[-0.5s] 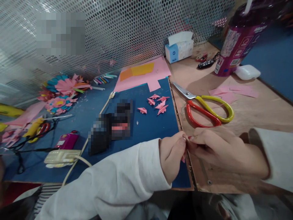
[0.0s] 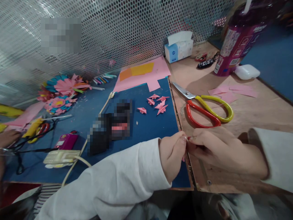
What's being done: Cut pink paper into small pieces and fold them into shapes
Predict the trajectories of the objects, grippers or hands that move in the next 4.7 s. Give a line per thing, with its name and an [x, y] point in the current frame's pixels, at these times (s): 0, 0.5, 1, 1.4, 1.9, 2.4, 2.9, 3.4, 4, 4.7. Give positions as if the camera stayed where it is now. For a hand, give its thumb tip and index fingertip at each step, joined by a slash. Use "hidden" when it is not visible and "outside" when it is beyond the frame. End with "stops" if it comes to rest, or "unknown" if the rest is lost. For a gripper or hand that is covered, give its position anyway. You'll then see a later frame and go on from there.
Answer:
small folded pink paper piece: [184, 158] [182, 147] [181, 136] [178, 134] [188, 135] [186, 128] [185, 130] [183, 129] [183, 131] [180, 131]
left hand: [185, 134]/[188, 152] [187, 136]/[188, 153] [179, 127]/[184, 128] [176, 119]/[182, 117] [191, 135]/[181, 136] [183, 124]/[178, 131] [184, 128]/[179, 134] [183, 130]/[181, 135] [183, 131]/[181, 138] [183, 137]/[183, 128]
right hand: [190, 145]/[193, 149] [190, 147]/[191, 151] [188, 130]/[186, 128] [186, 135]/[187, 143] [192, 119]/[195, 132] [187, 131]/[186, 131] [188, 130]/[185, 134] [185, 129]/[187, 134] [184, 130]/[184, 137] [185, 132]/[186, 137]

